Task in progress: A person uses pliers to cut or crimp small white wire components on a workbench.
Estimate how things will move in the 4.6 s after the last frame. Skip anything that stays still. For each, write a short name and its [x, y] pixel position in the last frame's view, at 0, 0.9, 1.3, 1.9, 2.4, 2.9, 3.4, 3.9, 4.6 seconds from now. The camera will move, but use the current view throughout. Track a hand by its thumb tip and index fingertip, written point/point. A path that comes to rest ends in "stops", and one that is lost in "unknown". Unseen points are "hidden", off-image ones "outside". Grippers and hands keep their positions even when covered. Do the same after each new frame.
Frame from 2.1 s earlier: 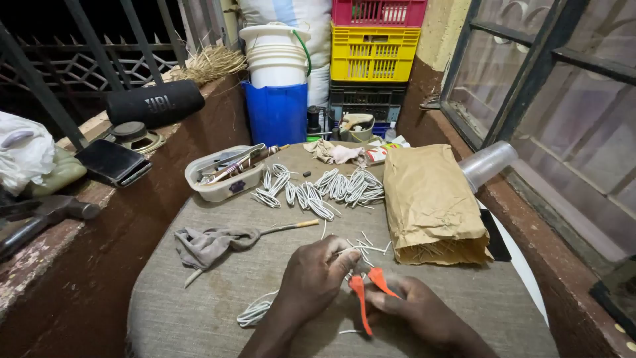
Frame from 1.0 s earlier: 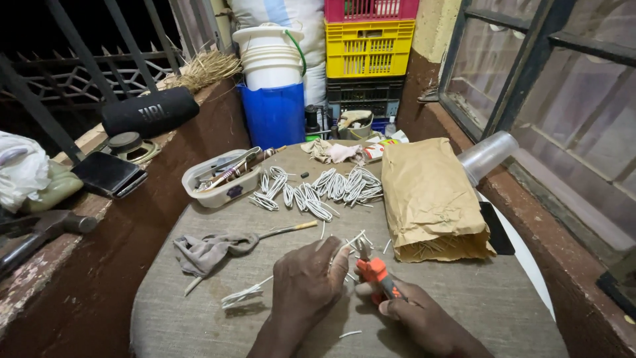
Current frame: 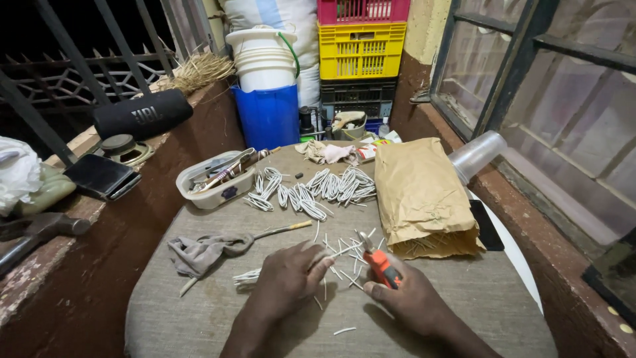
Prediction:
orange-handled cutting pliers: [380, 263] [384, 261] [385, 262] [386, 262] [386, 263] [383, 252] [370, 272] [366, 267] [377, 264]
coiled white wire bundle: [248, 277] [246, 286] [245, 287] [238, 280] [239, 281] [242, 296] [243, 293] [247, 291] [263, 289]
left hand: [331, 262]/[324, 263] [340, 265]/[332, 264] [342, 269]/[336, 262] [338, 269]/[331, 263] [339, 267]/[331, 263] [339, 262]/[332, 257] [333, 256]/[330, 251] [339, 261]/[339, 250] [342, 258]/[331, 269]
right hand: [366, 287]/[366, 265] [375, 277]/[377, 285] [381, 284]/[367, 264] [382, 282]/[370, 265] [380, 279]/[371, 260] [371, 261]/[374, 263] [365, 291]/[356, 288] [360, 284]/[349, 278] [364, 275]/[374, 289]

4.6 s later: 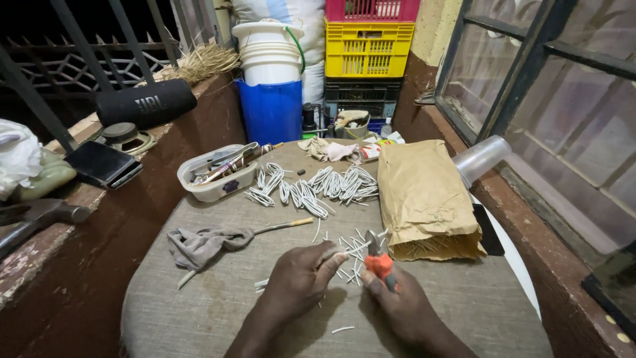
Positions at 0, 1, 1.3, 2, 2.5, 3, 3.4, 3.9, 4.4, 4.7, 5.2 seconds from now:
orange-handled cutting pliers: [379, 265] [363, 265] [367, 263] [376, 269] [371, 272] [367, 271] [378, 266] [377, 278] [371, 276] stops
coiled white wire bundle: [262, 285] [255, 289] [261, 281] [333, 257] [341, 247] [345, 254] [352, 253] [346, 259] [342, 253] [347, 250] [350, 251]
left hand: [344, 257]/[332, 268] [335, 258]/[336, 244] [340, 257]/[338, 245] [337, 260]/[343, 260] [342, 257]/[338, 255] [346, 263]/[343, 265] [349, 265]/[344, 246] [353, 266]/[337, 281] [344, 259]/[346, 252] [347, 258]/[341, 258] [345, 267]/[339, 257]
right hand: [365, 275]/[374, 290] [353, 280]/[345, 277] [355, 276]/[355, 271] [364, 282]/[361, 286] [363, 288]/[359, 288] [357, 284]/[349, 281] [361, 272]/[359, 271] [358, 284]/[371, 320] [357, 285]/[356, 282] [356, 284]/[359, 291] [350, 286]/[350, 287]

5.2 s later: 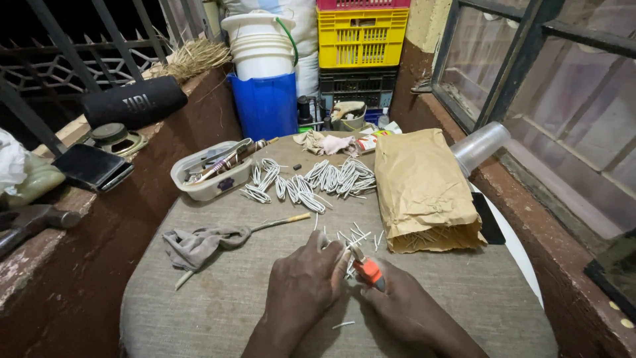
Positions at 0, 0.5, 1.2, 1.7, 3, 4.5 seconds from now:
orange-handled cutting pliers: [369, 271] [368, 269] [369, 274] [366, 299] [366, 315] [366, 315]
coiled white wire bundle: [348, 247] [344, 251] [339, 258] [320, 251] [326, 263] [349, 317]
left hand: [344, 263]/[337, 253] [349, 260]/[339, 259] [351, 260]/[343, 250] [326, 257]/[332, 231] [344, 264]/[331, 245] [379, 322]/[359, 317]
right hand: [348, 282]/[349, 283] [356, 286]/[354, 261] [359, 286]/[357, 310] [360, 322]/[380, 298] [391, 237]/[383, 245] [379, 302]/[390, 294]

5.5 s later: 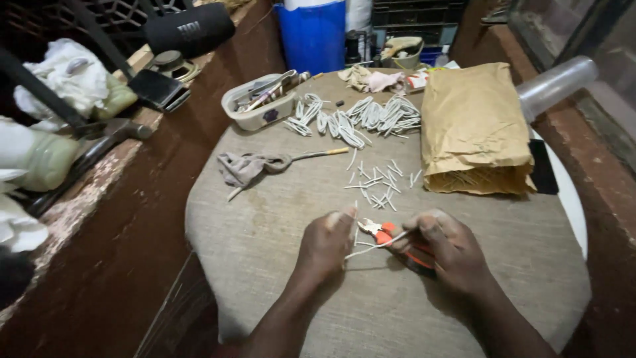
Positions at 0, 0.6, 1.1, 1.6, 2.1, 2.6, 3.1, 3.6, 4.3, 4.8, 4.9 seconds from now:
coiled white wire bundle: [353, 249] [312, 247] [339, 231] [348, 229] [341, 214] [362, 230] [376, 249] [379, 248] [365, 239] [387, 248] [382, 246]
left hand: [353, 207]/[340, 240] [282, 210]/[299, 228] [328, 223]/[343, 214] [358, 242]/[346, 224] [345, 226]/[336, 219] [362, 238]/[360, 237] [376, 257]/[384, 252] [382, 256]/[386, 248] [367, 242]/[376, 234] [389, 263]/[391, 252] [387, 260]/[385, 249]
right hand: [422, 214]/[404, 231] [415, 221]/[397, 228] [448, 207]/[432, 212] [456, 189]/[437, 197] [468, 196]/[443, 200] [462, 189]/[443, 192] [446, 163]/[426, 170] [450, 161]/[427, 165] [456, 178]/[438, 178] [453, 161]/[437, 196] [452, 159]/[433, 195]

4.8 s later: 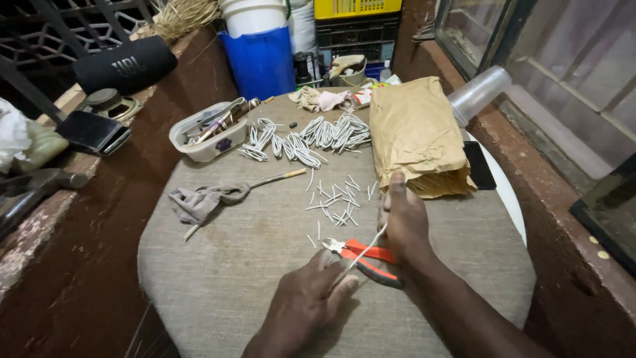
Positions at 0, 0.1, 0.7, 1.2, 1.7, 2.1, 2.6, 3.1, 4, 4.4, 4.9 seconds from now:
orange-handled cutting pliers: [356, 251] [356, 251] [361, 253] [411, 230] [381, 225] [378, 225] [374, 218] [364, 219] [362, 221] [362, 220] [368, 220]
coiled white wire bundle: [351, 266] [345, 264] [312, 243] [268, 254] [264, 255] [260, 254] [256, 253] [254, 239] [263, 255] [266, 250] [327, 207]
left hand: [354, 282]/[355, 270] [351, 279]/[348, 267] [315, 253]/[300, 251] [341, 224]/[343, 221] [351, 208]/[350, 200] [347, 207]/[343, 197] [339, 212]/[345, 203] [335, 207]/[337, 205] [334, 207]/[332, 213] [337, 208]/[334, 214] [331, 212]/[328, 216]
right hand: [400, 172]/[391, 207] [400, 171]/[388, 206] [364, 280]/[374, 250] [412, 247]/[404, 252] [378, 246]/[382, 255] [377, 246]/[375, 251] [364, 238]/[379, 208] [351, 233]/[362, 259] [356, 241]/[353, 231] [351, 237]/[365, 243] [357, 229]/[367, 260]

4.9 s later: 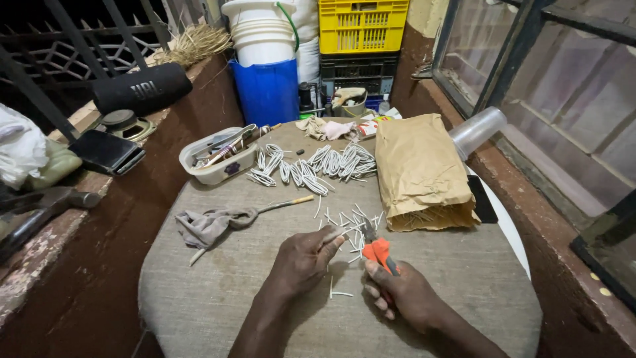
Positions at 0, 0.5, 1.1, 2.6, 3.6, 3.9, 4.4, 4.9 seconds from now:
orange-handled cutting pliers: [377, 252] [373, 252] [376, 243] [370, 251] [363, 256] [370, 268] [369, 274] [369, 274]
coiled white wire bundle: [336, 237] [274, 278] [322, 234] [333, 234] [338, 235] [330, 235] [339, 272] [319, 261]
left hand: [341, 242]/[337, 246] [344, 238]/[339, 235] [335, 260]/[324, 225] [340, 239]/[336, 242] [343, 239]/[348, 242] [331, 238]/[339, 221] [352, 242]/[361, 250] [303, 219]/[317, 235]
right hand: [366, 260]/[376, 293] [367, 268]/[363, 256] [364, 259]/[361, 249] [364, 271]/[368, 277] [353, 263]/[361, 297] [367, 288]/[380, 268] [353, 246]/[352, 258] [361, 278]/[357, 288]

